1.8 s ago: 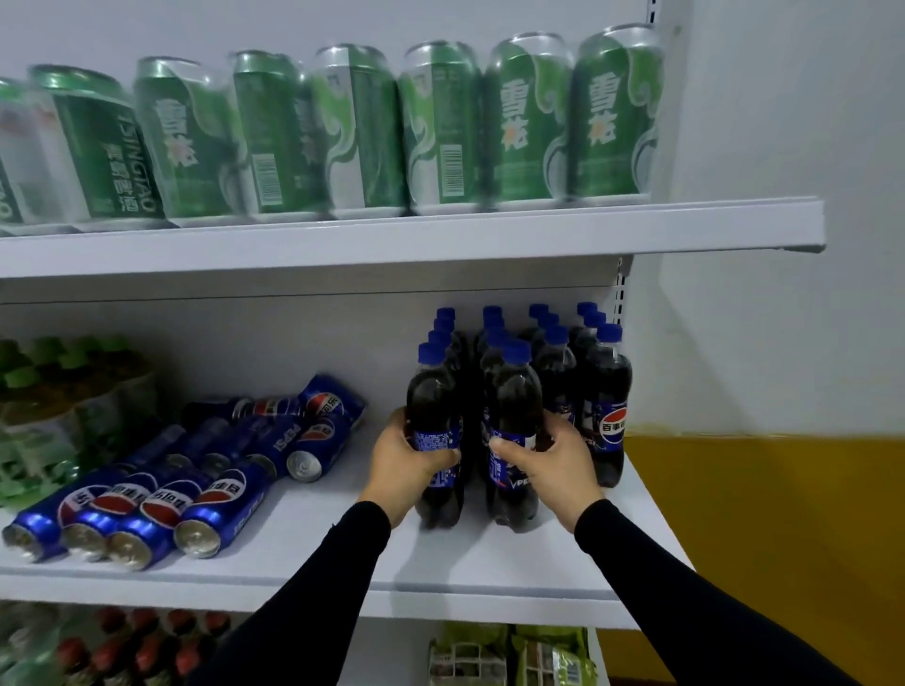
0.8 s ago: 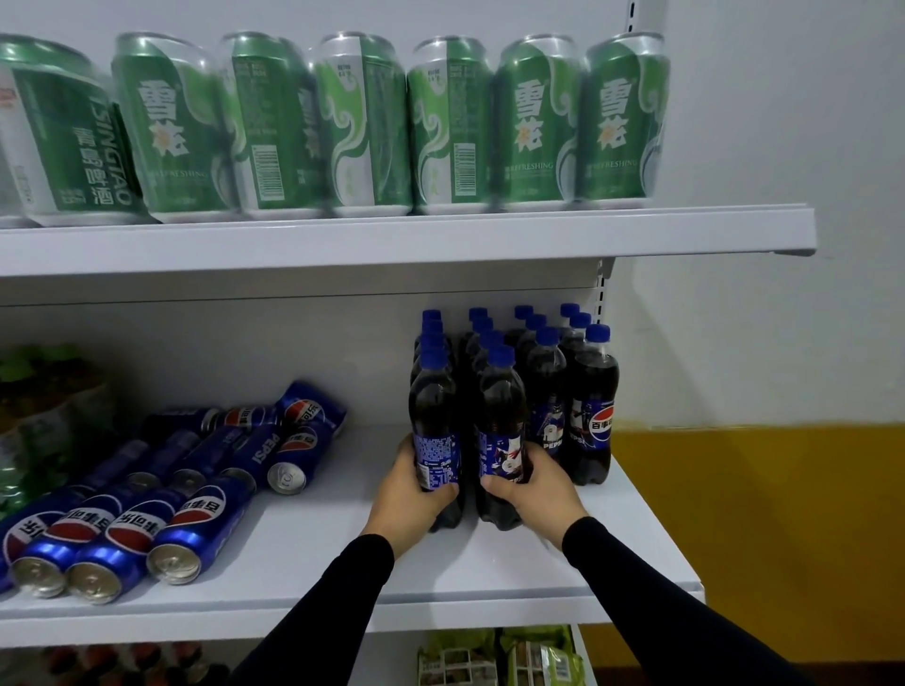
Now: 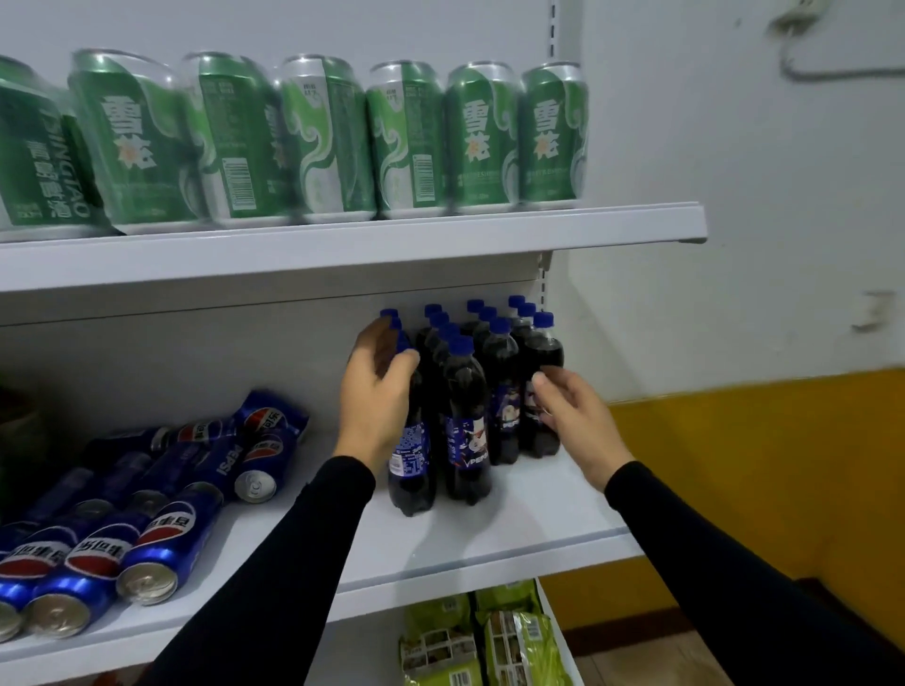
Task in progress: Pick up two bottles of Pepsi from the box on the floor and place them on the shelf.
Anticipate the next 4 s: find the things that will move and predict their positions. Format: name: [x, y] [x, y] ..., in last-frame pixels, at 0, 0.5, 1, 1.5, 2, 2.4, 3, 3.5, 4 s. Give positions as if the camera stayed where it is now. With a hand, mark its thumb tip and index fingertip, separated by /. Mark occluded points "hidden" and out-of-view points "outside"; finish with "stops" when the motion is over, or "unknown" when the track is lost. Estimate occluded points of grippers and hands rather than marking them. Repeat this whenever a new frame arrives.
left hand: [412, 351]/[396, 320] [761, 421]/[756, 396] outside outside outside outside outside outside outside
right hand: [533, 377]/[537, 365] outside unknown

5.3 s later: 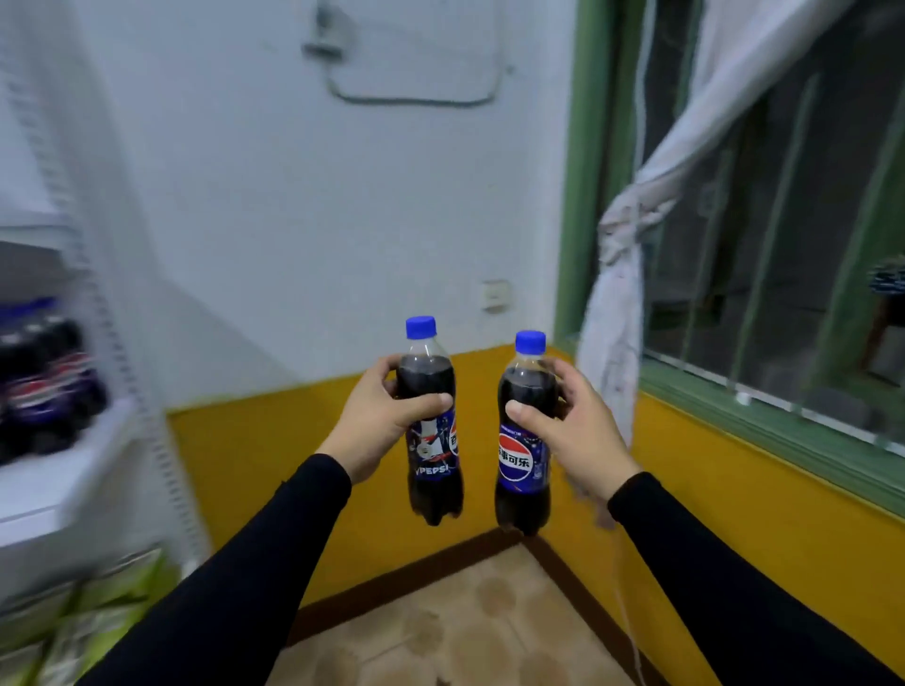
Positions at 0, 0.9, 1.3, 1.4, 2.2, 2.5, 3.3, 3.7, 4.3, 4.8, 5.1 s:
Pepsi bottle with blue cap: [430, 423] outside outside outside outside outside outside outside outside outside outside
Pepsi bottle with blue cap: [525, 434] outside outside outside outside outside [11, 399] [8, 398] [6, 398] outside outside
left hand: [448, 405]/[426, 363] outside outside outside outside outside outside outside outside outside [111, 409]/[135, 403]
right hand: [510, 405]/[534, 355] outside outside outside outside/[15, 364] outside/[37, 419] [14, 445]/[41, 406] [13, 444]/[45, 409] [21, 454]/[42, 425] [59, 415]/[115, 396] [183, 456]/[237, 438]

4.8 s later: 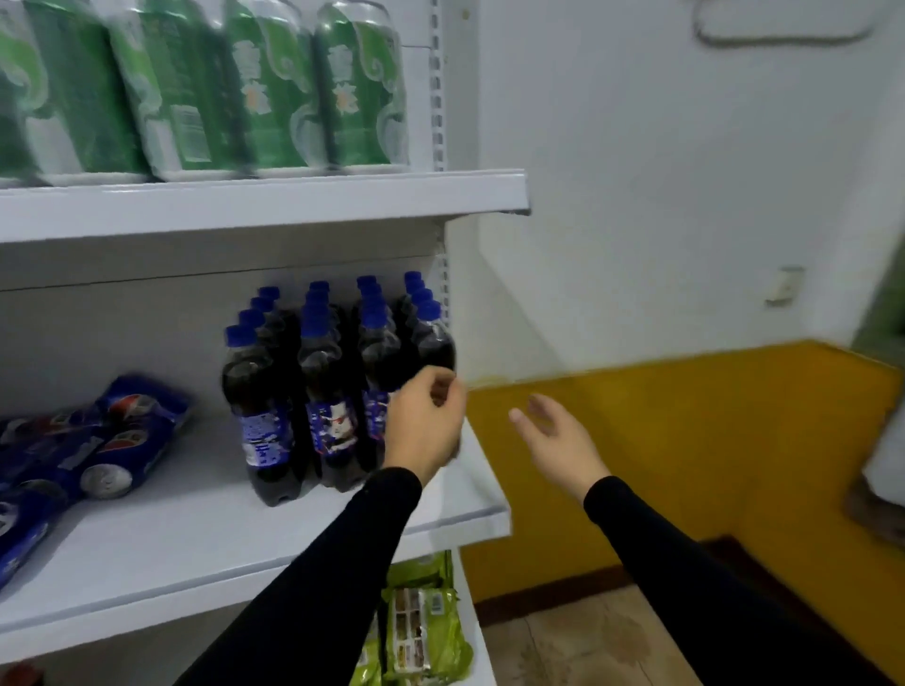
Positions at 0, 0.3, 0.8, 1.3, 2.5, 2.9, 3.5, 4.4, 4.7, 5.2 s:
Pepsi bottle with blue cap: hidden hidden outside outside outside outside outside outside outside [680, 613]
Pepsi bottle with blue cap: hidden hidden outside outside outside outside outside outside outside [859, 516]
left hand: [458, 379]/[459, 380] [631, 416]/[633, 409] outside outside outside outside outside outside outside [737, 622]/[636, 527]
right hand: [511, 410]/[530, 389] [796, 494]/[807, 469] outside outside outside outside outside outside outside outside/[844, 451]

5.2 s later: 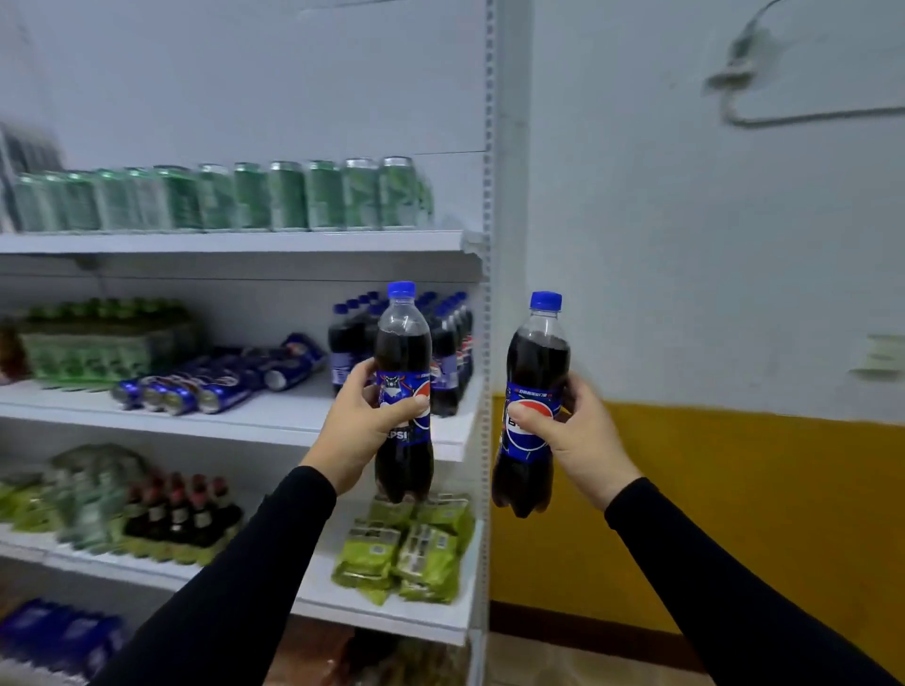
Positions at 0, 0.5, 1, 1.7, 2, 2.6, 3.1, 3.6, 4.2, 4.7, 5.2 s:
Pepsi bottle with blue cap: [403, 393] [307, 376] [319, 357] [330, 365] stops
Pepsi bottle with blue cap: [532, 406] [402, 381] [374, 365] [373, 372] [381, 377] [374, 373] [369, 371] [369, 371] hidden hidden hidden
left hand: [426, 406]/[404, 366] [324, 383]/[303, 350] [335, 368]/[322, 342] [346, 376]/[335, 352] [343, 394]/[334, 366] [344, 393]/[339, 364] [315, 319]/[311, 299] [466, 355]/[477, 341] outside outside outside
right hand: [512, 411]/[531, 374] [376, 382]/[396, 355] [352, 368]/[372, 345] [351, 374]/[375, 350] [356, 403]/[380, 381] [345, 395]/[378, 379] [381, 359]/[405, 356] [527, 380]/[548, 375] unknown

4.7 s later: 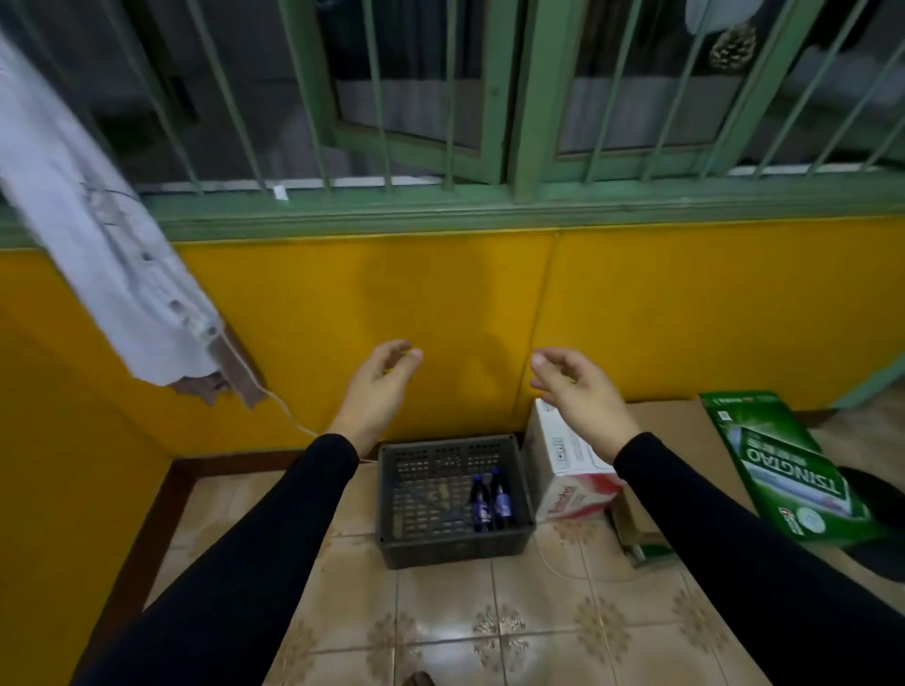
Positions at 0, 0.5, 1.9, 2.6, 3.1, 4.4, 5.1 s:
Pepsi bottle with blue cap: [481, 505] [481, 505] [451, 509] [412, 402] [262, 212] hidden hidden
Pepsi bottle with blue cap: [502, 501] [502, 501] [475, 507] [451, 395] [372, 210] hidden hidden
left hand: [419, 345]/[411, 333] [468, 386]/[456, 390] [462, 512]/[445, 508] [428, 407]/[406, 396] [292, 225]/[258, 203] unknown
right hand: [531, 354]/[531, 351] [519, 382]/[519, 390] [463, 508]/[477, 502] [440, 404]/[448, 384] [359, 235]/[365, 200] unknown

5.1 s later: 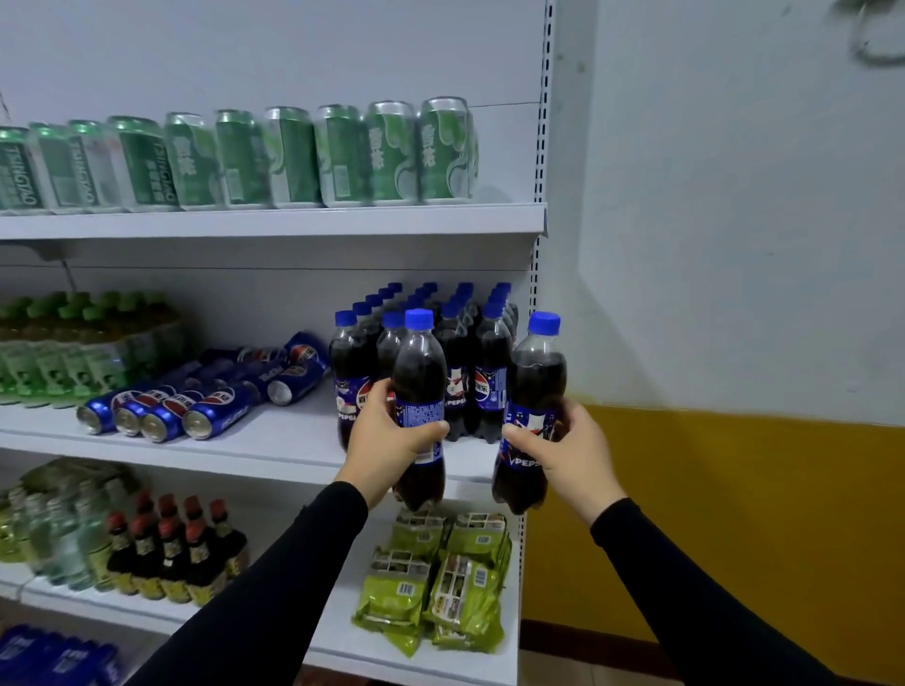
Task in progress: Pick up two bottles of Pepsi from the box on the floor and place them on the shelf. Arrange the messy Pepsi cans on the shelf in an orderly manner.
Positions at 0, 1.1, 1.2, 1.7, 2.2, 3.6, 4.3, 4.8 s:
Pepsi bottle with blue cap: [419, 412] [442, 388] [442, 388] [440, 387] [438, 385] [386, 378] hidden hidden
Pepsi bottle with blue cap: [530, 414] [494, 396] [496, 396] [490, 393] [485, 390] [414, 382] hidden hidden
left hand: [447, 428]/[416, 383] [468, 414]/[434, 378] [465, 421]/[427, 391] [457, 426]/[430, 404] [452, 425]/[428, 395] [63, 344]/[75, 325] [137, 316]/[147, 307] [231, 314]/[239, 312]
right hand: [505, 428]/[530, 397] [477, 412]/[502, 380] [480, 417]/[510, 383] [474, 426]/[495, 403] [468, 423]/[489, 402] [203, 339]/[210, 314] [236, 318]/[239, 315] [282, 311]/[295, 325]

